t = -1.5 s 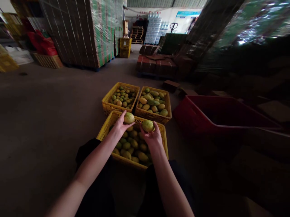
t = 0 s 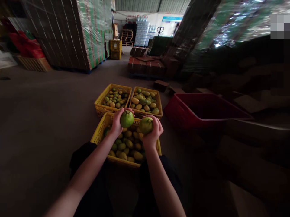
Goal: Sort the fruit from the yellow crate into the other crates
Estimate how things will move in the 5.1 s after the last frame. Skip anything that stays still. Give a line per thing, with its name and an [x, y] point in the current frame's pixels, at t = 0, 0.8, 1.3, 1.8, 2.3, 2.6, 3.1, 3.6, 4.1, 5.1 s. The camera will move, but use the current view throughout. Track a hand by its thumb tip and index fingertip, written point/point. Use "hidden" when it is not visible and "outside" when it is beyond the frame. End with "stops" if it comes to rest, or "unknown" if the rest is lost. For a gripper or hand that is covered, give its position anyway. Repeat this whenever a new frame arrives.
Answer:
green papaya: [127, 119] [128, 121] [129, 123] [130, 123] [123, 117] [121, 118] [121, 118] [121, 118] [120, 120] [124, 128]
yellow-green papaya: hidden [142, 126] [143, 128] [142, 127] [142, 125] [140, 128] [139, 126] [142, 125] [146, 126] [148, 135]
left hand: [123, 107]/[128, 107] [126, 111]/[131, 115] [126, 112]/[131, 115] [127, 114]/[132, 116] [120, 111]/[124, 109] [117, 111]/[122, 109] [116, 116]/[121, 113] [118, 114]/[128, 113] [116, 111]/[122, 106] [121, 114]/[126, 115]

